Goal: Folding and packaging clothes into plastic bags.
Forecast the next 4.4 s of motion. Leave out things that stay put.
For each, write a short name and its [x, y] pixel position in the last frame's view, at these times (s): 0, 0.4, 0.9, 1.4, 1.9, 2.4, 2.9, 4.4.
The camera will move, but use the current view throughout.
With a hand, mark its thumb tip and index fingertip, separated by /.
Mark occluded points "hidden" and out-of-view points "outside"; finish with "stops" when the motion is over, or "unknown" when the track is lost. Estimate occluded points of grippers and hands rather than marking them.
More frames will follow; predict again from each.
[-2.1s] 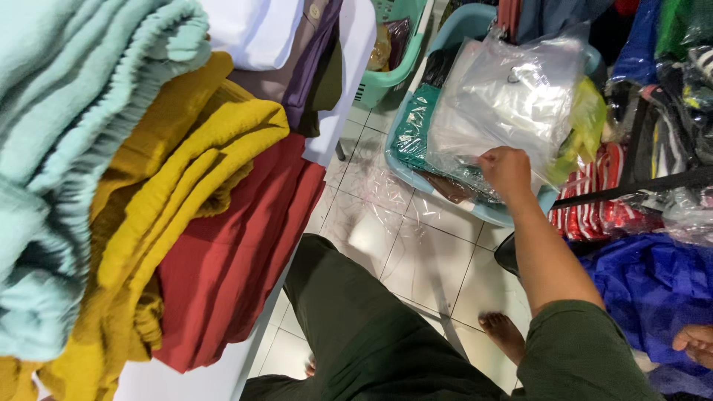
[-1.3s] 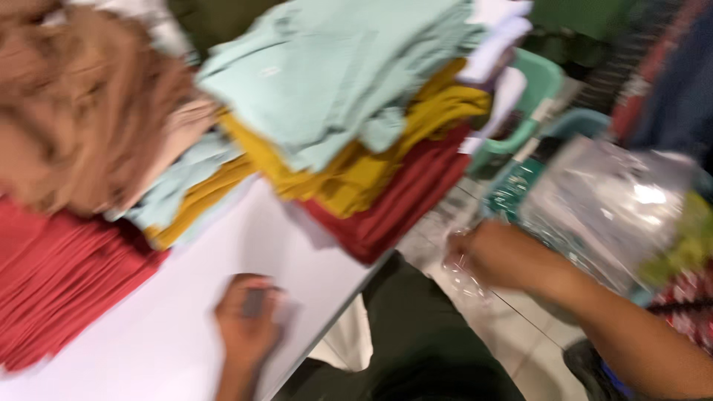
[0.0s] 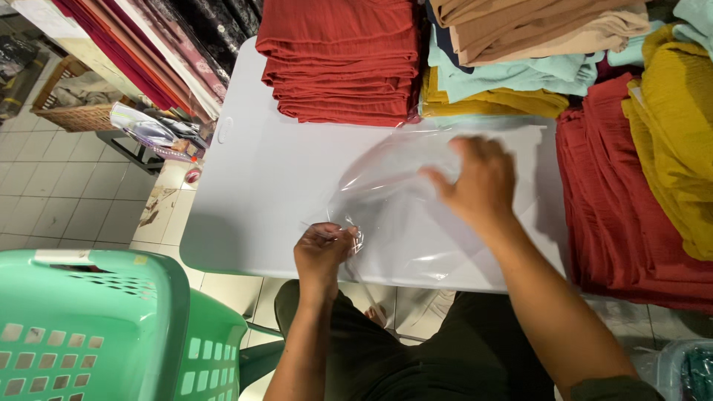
clear plastic bag: [412, 200] [420, 225] [416, 214] [422, 221] [443, 238] [443, 238] hidden hidden
mint green shirt and pants set: [696, 22] [696, 22] [696, 22] [696, 22] [696, 22] outside outside outside
left hand: [355, 233]/[343, 236] [331, 235]/[299, 220] [392, 198]/[376, 158] [388, 196]/[371, 152] [611, 196]/[612, 157] outside outside outside
right hand: [429, 174]/[457, 145] [408, 236]/[400, 192] [419, 188]/[430, 144] [447, 192]/[451, 158] outside outside outside outside

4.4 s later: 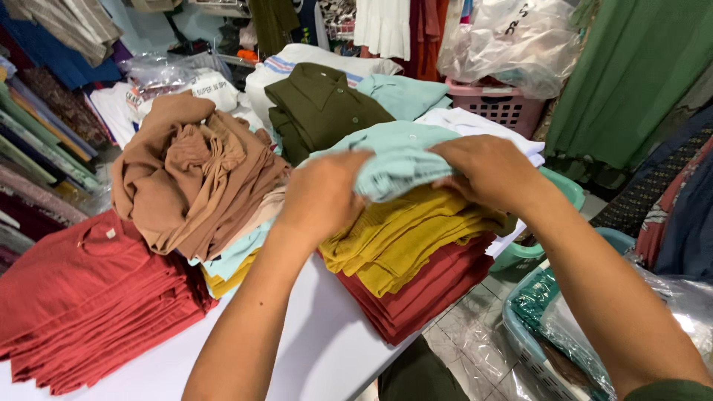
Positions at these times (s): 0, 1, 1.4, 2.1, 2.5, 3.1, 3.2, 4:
mint green shirt and pants set: [390, 162] [322, 147] [379, 199] [255, 218] [256, 363] [268, 364] [266, 367] [219, 339]
left hand: [366, 199]/[367, 162] [345, 192]/[321, 174] [346, 220]/[312, 209] [166, 273]/[191, 229] outside/[205, 391] [175, 391]/outside [177, 400]/outside [244, 317]/[230, 349]
right hand: [432, 187]/[429, 157] [383, 181]/[372, 142] [373, 164]/[372, 155] [311, 189]/[276, 206] [263, 347]/[261, 316] [255, 332]/[272, 314] [266, 329]/[277, 313] [390, 382]/[383, 370]

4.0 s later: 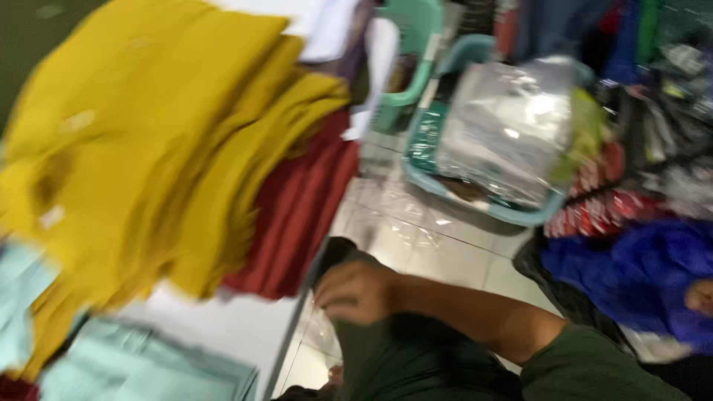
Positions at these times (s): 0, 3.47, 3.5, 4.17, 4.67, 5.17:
mint green shirt and pants set: [145, 368] [145, 368] [145, 368] outside outside outside
clear plastic bag: hidden [518, 123] [519, 124] outside outside outside
left hand: [151, 327]/[160, 362] [159, 320]/[157, 331] [159, 320]/[157, 331] outside outside outside
right hand: [327, 324]/[317, 314] [475, 166]/[476, 161] [468, 165]/[469, 158] outside outside outside

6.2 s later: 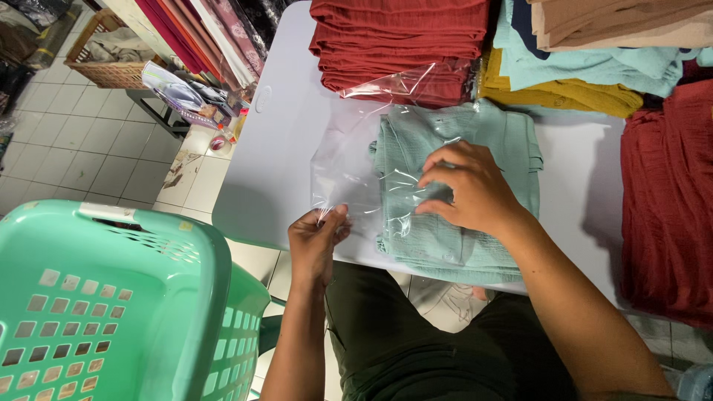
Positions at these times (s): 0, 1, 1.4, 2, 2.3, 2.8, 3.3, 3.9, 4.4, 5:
mint green shirt and pants set: [459, 192] [459, 192] [459, 191] [466, 189] [480, 188] [479, 192] [480, 191] [495, 180] [504, 175] [508, 166]
clear plastic bag: [384, 162] [347, 165] [336, 165] [329, 164] [329, 158] [383, 174] [383, 174] [383, 174] [389, 176] [325, 176]
left hand: [346, 213]/[343, 224] [308, 201]/[287, 197] [297, 224]/[251, 196] [328, 204]/[283, 193] [334, 190]/[287, 173] [439, 193]/[393, 189] [445, 192]/[403, 177] [445, 141]/[453, 162] [417, 187]/[417, 171] [396, 277]/[374, 239]
right hand: [417, 211]/[426, 190] [416, 145]/[425, 122] [493, 199]/[547, 181] [505, 185]/[525, 173] [520, 188]/[539, 173] [518, 188]/[552, 187] [513, 188]/[547, 168] [433, 211]/[498, 165] [485, 193]/[518, 151] [525, 187]/[541, 135]

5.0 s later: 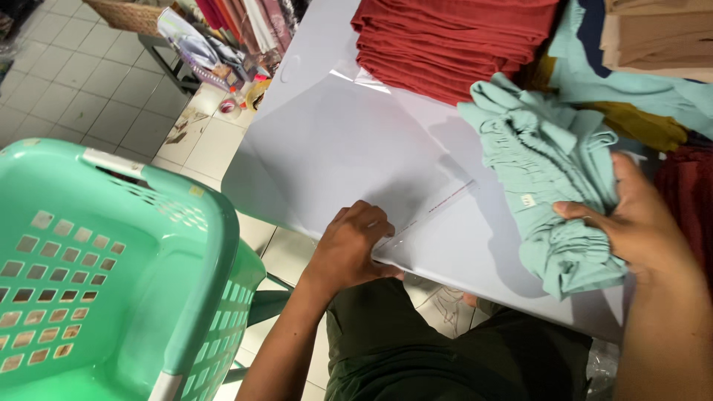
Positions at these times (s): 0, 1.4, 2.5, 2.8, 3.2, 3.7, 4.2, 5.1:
mint green shirt and pants set: [546, 184] [447, 215] [418, 217] [436, 189] [431, 175] [409, 160] [417, 148] [415, 146]
clear plastic bag: [362, 167] [333, 142] [332, 123] [311, 127] [320, 106] [343, 96] [380, 110] [383, 117]
left hand: [406, 277]/[388, 235] [339, 187]/[347, 169] [336, 221]/[357, 178] [315, 219]/[340, 168] [317, 213]/[338, 154] [353, 198]/[404, 154] [336, 182]/[324, 179] [388, 197]/[393, 202]
right hand: [556, 208]/[581, 156] [485, 251]/[458, 207] [461, 225]/[416, 190] [458, 197]/[426, 170] [442, 187]/[423, 147] [418, 189]/[411, 157] [432, 172]/[436, 124] [429, 173]/[434, 124]

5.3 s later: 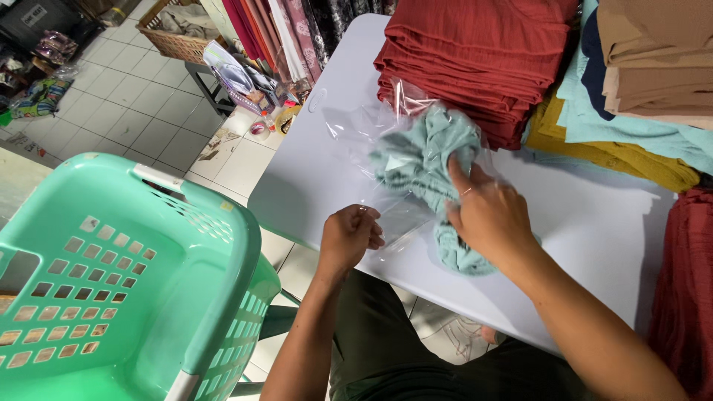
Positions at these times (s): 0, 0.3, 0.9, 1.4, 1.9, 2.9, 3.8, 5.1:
mint green shirt and pants set: [440, 178] [411, 187] [436, 189] [432, 186] [446, 182] [440, 185] [428, 201] [447, 217]
clear plastic bag: [407, 162] [389, 164] [417, 172] [418, 171] [429, 175] [429, 184] [417, 190] [433, 198]
left hand: [372, 220]/[380, 223] [402, 233]/[410, 240] [391, 234]/[401, 236] [396, 227]/[410, 233] [389, 227]/[392, 235] [370, 236]/[378, 249] [386, 223]/[372, 223] [373, 205]/[373, 222]
right hand: [452, 213]/[448, 168] [424, 205]/[418, 169] [451, 221]/[461, 173] [447, 214]/[459, 168] [457, 209]/[478, 168] [448, 218]/[465, 173] [472, 215]/[475, 215] [388, 220]/[385, 189]

